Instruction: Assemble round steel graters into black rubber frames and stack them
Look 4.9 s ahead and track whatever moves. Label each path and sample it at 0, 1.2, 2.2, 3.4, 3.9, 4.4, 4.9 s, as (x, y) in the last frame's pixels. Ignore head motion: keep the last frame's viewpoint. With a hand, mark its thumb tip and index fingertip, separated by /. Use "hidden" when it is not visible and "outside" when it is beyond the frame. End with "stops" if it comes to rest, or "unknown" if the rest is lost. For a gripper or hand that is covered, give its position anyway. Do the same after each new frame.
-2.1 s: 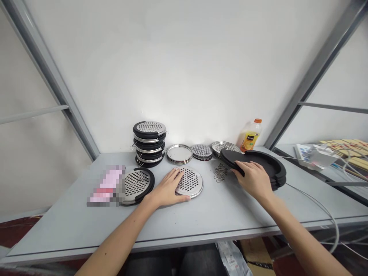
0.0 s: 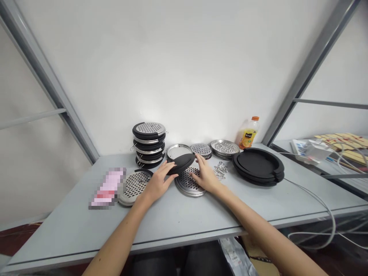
black round rubber frame: (181, 164) (193, 186) (180, 186) (181, 184) (183, 183) stops
round perforated steel grater: (191, 182) (198, 169) (192, 176) (194, 180) (193, 179) (190, 180) (188, 181)
left hand: (177, 175)/(178, 166) (183, 199)/(191, 194) (181, 191)/(181, 168) (183, 188)/(183, 174) (183, 189)/(182, 173) (183, 190)/(181, 175) (182, 199)/(181, 168)
right hand: (191, 172)/(193, 155) (209, 176)/(202, 168) (197, 194)/(191, 182) (200, 187)/(193, 185) (204, 178)/(202, 172) (199, 187)/(198, 171) (199, 190)/(199, 167)

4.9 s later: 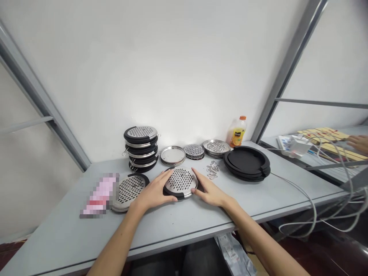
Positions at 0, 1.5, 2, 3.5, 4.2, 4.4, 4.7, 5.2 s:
left hand: (176, 200)/(174, 170) (175, 201)/(176, 179) (176, 201)/(174, 177) (176, 202)/(170, 176) (176, 204)/(166, 170) (177, 205)/(170, 173) (177, 202)/(172, 174) (177, 194)/(176, 177)

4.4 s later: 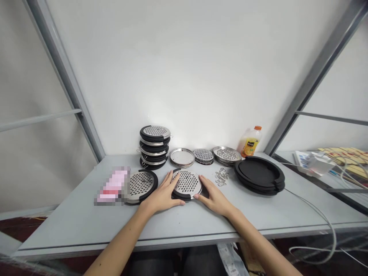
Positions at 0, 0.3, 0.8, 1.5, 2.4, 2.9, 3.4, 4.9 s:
black round rubber frame: (185, 188) (186, 187) (188, 186) (189, 180) (192, 187) (192, 189) (186, 172) (185, 186)
round perforated steel grater: (187, 184) (188, 183) (191, 181) (193, 176) (193, 181) (192, 184) (188, 167) hidden
left hand: (185, 205)/(179, 173) (185, 202)/(181, 174) (186, 194)/(186, 178) (180, 181)/(181, 173) (180, 187)/(188, 182) (176, 183)/(184, 177) (179, 181)/(178, 179) (182, 209)/(181, 177)
right hand: (195, 196)/(197, 175) (196, 195)/(198, 176) (203, 188)/(200, 174) (205, 183)/(202, 178) (205, 186)/(201, 177) (206, 186)/(201, 177) (205, 183)/(207, 167) (198, 186)/(197, 176)

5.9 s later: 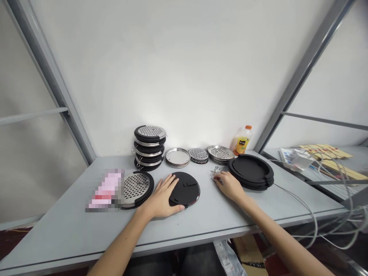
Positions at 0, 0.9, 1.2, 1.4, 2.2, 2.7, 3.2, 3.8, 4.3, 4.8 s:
black round rubber frame: (183, 189) (183, 189) (183, 189) (183, 189) (183, 189) (184, 189) (178, 184) (182, 199) (180, 190) (179, 191)
small metal hook: (215, 176) (194, 159) (191, 162) (188, 163) (189, 163) (189, 164) (190, 168) (188, 165) (180, 165) (176, 171)
right hand: (217, 179)/(214, 180) (195, 158)/(194, 158) (195, 161)/(190, 160) (191, 166)/(189, 162) (192, 164)/(189, 161) (191, 167)/(188, 162) (193, 170)/(190, 168) (192, 168)/(188, 164) (182, 166)/(179, 165) (179, 172)/(175, 171)

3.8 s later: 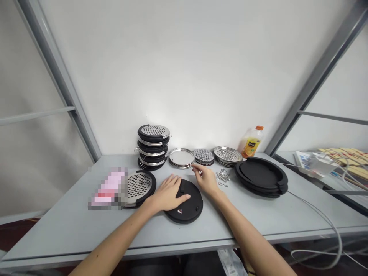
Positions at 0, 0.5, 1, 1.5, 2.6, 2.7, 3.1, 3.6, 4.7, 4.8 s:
black round rubber frame: (184, 201) (182, 192) (181, 193) stops
small metal hook: (191, 166) (183, 165) (179, 171) (178, 172) (181, 172) (180, 172) (181, 172) (181, 173) hidden hidden
left hand: (188, 194)/(181, 176) (183, 180)/(180, 172) (181, 176)/(178, 171) (181, 179)/(180, 172) stops
right hand: (195, 169)/(191, 165) (185, 166)/(182, 165) (182, 173)/(178, 172) (183, 173)/(177, 172) (185, 175)/(178, 175) (185, 176)/(177, 175) (185, 176)/(178, 178) (186, 176)/(179, 175) (186, 177)/(181, 179) (187, 177)/(182, 179)

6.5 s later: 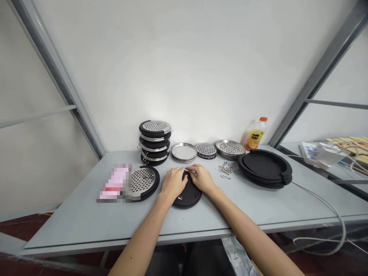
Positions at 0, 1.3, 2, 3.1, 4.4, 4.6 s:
black round rubber frame: (185, 190) (185, 190) (185, 190) (184, 190) (186, 177) (188, 179)
left hand: (186, 176)/(187, 170) (185, 175)/(186, 169) (185, 176)/(185, 170) (185, 176)/(185, 170) (175, 182)/(183, 173) (168, 176)/(172, 167)
right hand: (191, 171)/(185, 168) (191, 171)/(185, 170) (191, 171)/(186, 170) (191, 172)/(185, 171) (195, 182)/(194, 164) (200, 171)/(198, 168)

